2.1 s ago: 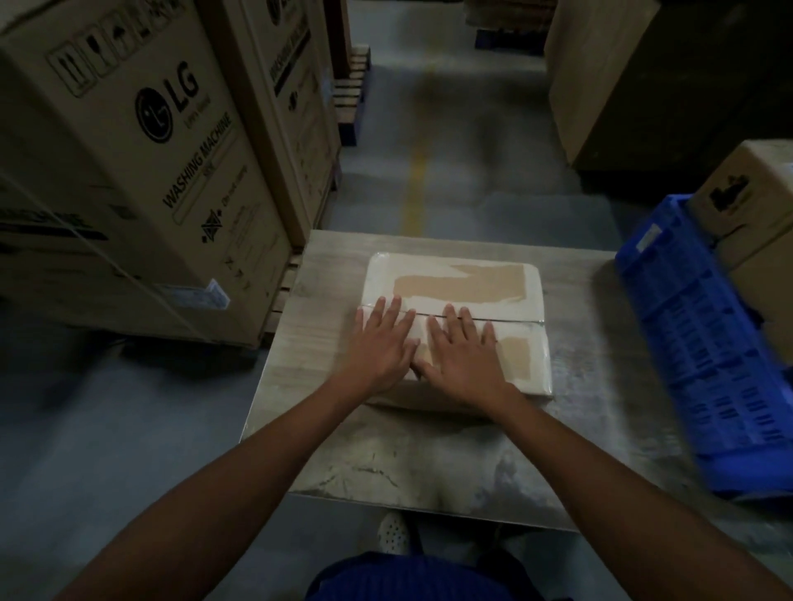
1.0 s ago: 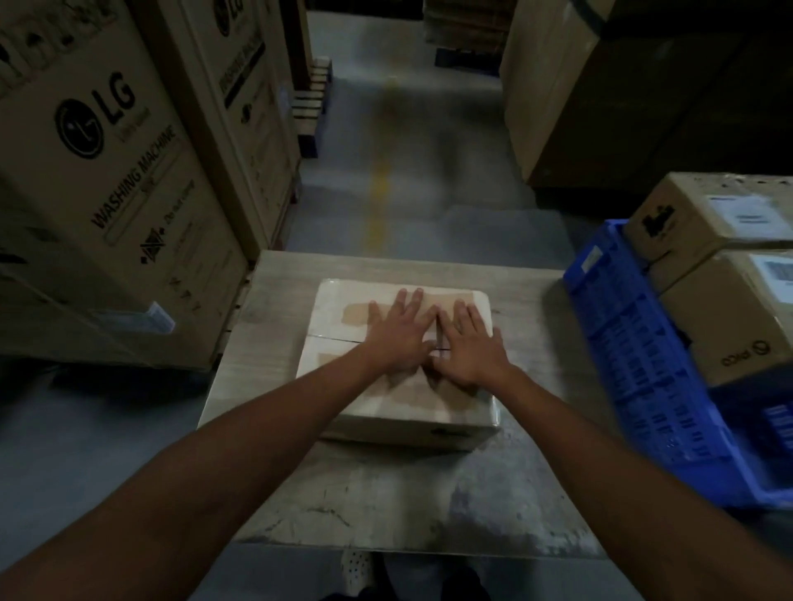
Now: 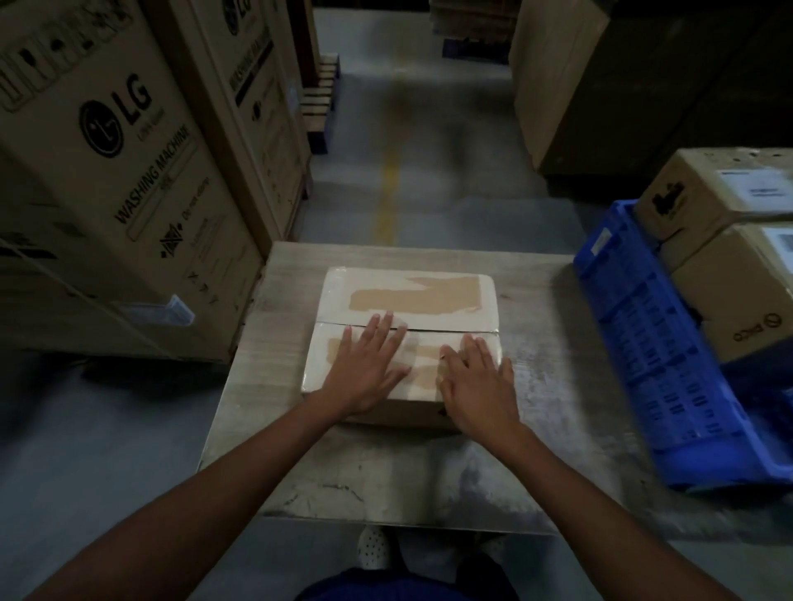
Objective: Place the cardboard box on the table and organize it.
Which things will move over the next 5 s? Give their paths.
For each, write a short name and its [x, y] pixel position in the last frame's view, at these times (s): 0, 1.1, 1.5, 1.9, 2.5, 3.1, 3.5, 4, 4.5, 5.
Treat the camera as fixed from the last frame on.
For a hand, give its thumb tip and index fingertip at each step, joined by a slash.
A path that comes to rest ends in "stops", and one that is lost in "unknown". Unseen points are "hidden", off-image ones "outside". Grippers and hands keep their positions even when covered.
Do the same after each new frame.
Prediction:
left hand: [409, 363]/[400, 321] [398, 311]/[383, 269] [379, 312]/[348, 281] [338, 269]/[320, 277] [301, 347]/[285, 348] [344, 344]/[341, 309] [348, 317]/[343, 279] [392, 314]/[380, 267] [406, 314]/[398, 278] [381, 315]/[359, 278]
right hand: [445, 370]/[448, 343] [412, 330]/[430, 284] [448, 336]/[467, 302] [468, 316]/[507, 290] [491, 352]/[507, 358] [369, 344]/[375, 308] [364, 323]/[377, 280] [417, 305]/[435, 263] [436, 311]/[447, 273] [441, 335]/[439, 309]

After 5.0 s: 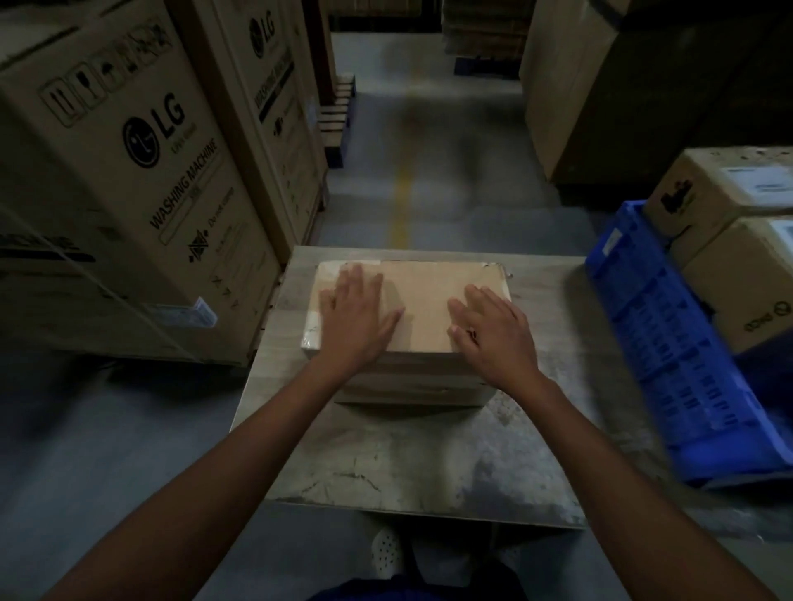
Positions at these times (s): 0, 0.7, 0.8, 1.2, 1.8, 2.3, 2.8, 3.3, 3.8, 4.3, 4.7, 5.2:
cardboard box with torn white patches: [413, 328] [415, 318] [413, 325] [410, 332] [410, 331] [457, 303] [429, 296] [428, 311] [428, 311] [428, 312] [417, 291] [425, 339]
left hand: [397, 306]/[376, 272] [333, 269]/[329, 278] [342, 311]/[330, 318] [378, 338]/[373, 315] [378, 328]/[357, 302] [409, 296]/[401, 301] [405, 246]/[392, 228] [414, 300]/[409, 264] [422, 261]/[422, 237] [397, 229]/[366, 209] [329, 222]/[377, 238] [359, 340]/[389, 341]
right hand: [454, 323]/[452, 300] [494, 294]/[523, 296] [480, 328]/[513, 330] [415, 346]/[432, 316] [446, 331]/[483, 311] [507, 263]/[518, 251] [452, 272]/[488, 246] [422, 305]/[436, 278] [442, 267]/[448, 243] [454, 253]/[488, 231] [502, 218]/[478, 236] [484, 336]/[469, 353]

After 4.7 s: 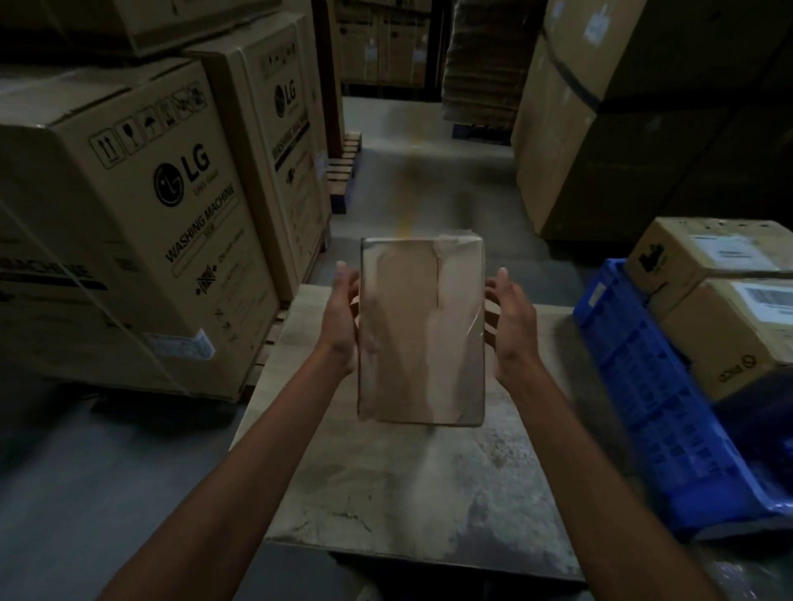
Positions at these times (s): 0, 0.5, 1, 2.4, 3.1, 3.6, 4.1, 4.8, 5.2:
cardboard box with torn white patches: [421, 330] [425, 376] [419, 374] [414, 341] [414, 341] [427, 339] [512, 348] [461, 371] [390, 322]
left hand: [345, 265]/[387, 281] [363, 375]/[391, 376] [383, 298]/[408, 318] [402, 346]/[403, 322] [404, 309]/[400, 278] [401, 288]/[396, 268] [491, 322]/[480, 306] [430, 368]/[413, 337] [363, 320]/[353, 298]
right hand: [498, 268]/[477, 283] [481, 376]/[466, 392] [476, 323]/[438, 342] [423, 351]/[426, 335] [432, 307]/[432, 290] [422, 296]/[430, 284] [558, 305]/[564, 312] [481, 374]/[505, 337] [410, 327]/[420, 307]

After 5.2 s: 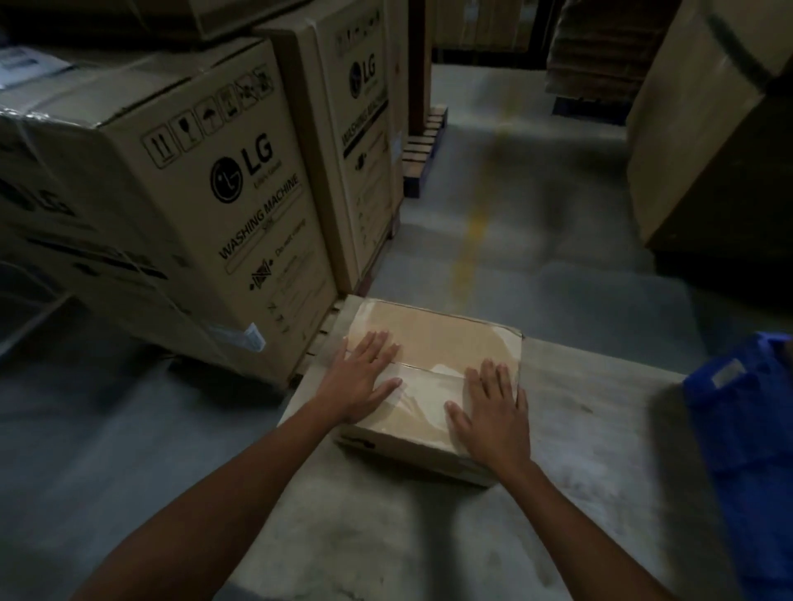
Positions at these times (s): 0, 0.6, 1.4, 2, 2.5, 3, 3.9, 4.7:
cardboard box with torn white patches: [430, 388] [409, 343] [376, 303] stops
left hand: [399, 376]/[395, 339] [365, 313]/[366, 286] [677, 562]/[672, 454] unknown
right hand: [454, 399]/[473, 364] [409, 328]/[432, 306] outside unknown

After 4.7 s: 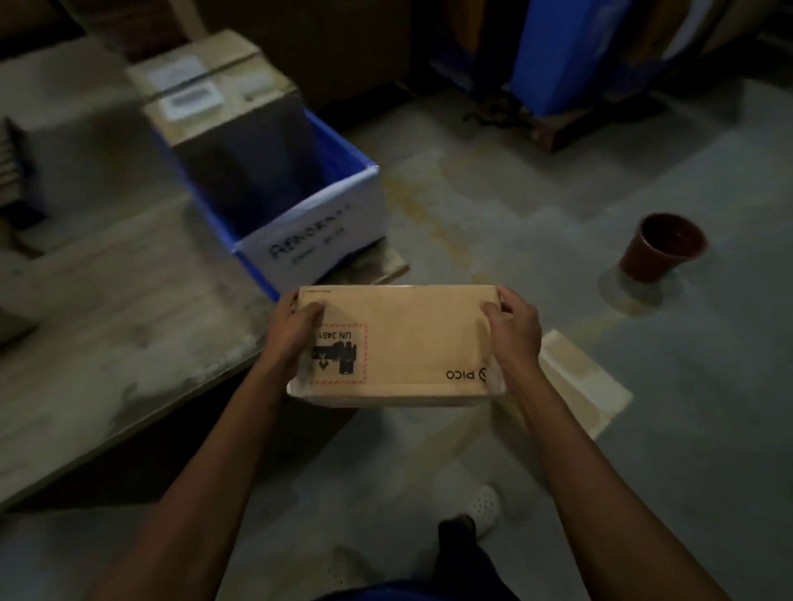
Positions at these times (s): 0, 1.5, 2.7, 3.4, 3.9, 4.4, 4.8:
cardboard box with clear tape and a white strip: [399, 344] [78, 327] [38, 320] stops
left hand: [317, 302]/[318, 296] outside outside [35, 297]/[28, 274] [46, 307]/[51, 286] [38, 332]/[29, 309] outside
right hand: [485, 304]/[497, 287] [98, 315]/[120, 314] outside [56, 281]/[53, 258] [63, 292]/[73, 270] [35, 319]/[66, 295] [1, 355]/[8, 333]

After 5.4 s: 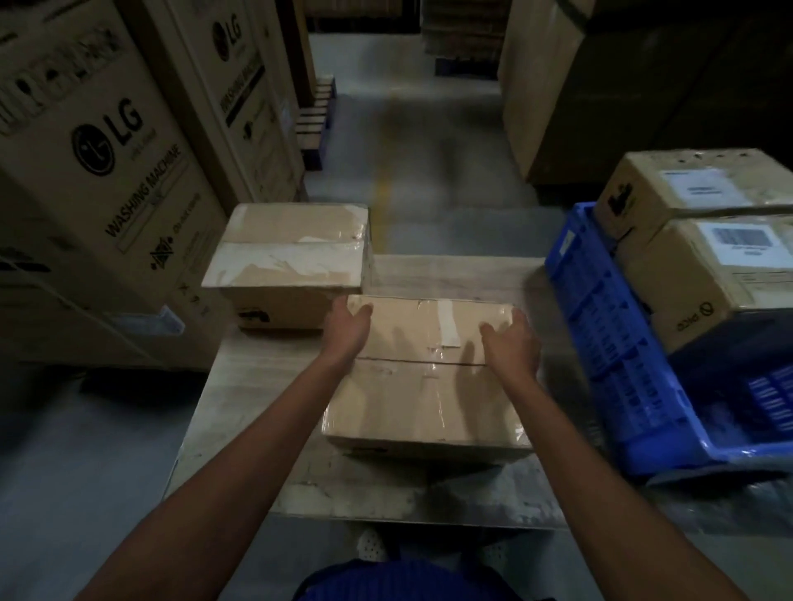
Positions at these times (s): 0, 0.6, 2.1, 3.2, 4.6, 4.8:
cardboard box with clear tape and a white strip: [428, 377] [451, 335] [449, 336] [452, 335] [466, 393] [466, 393]
left hand: [368, 304]/[349, 296] [358, 323]/[348, 320] [466, 307]/[465, 274] [404, 271]/[383, 250] [420, 425]/[409, 384] [421, 414]/[410, 380]
right hand: [481, 323]/[510, 309] [531, 341]/[565, 342] [485, 304]/[508, 275] [513, 310]/[538, 282] [430, 424]/[432, 388] [426, 423]/[431, 397]

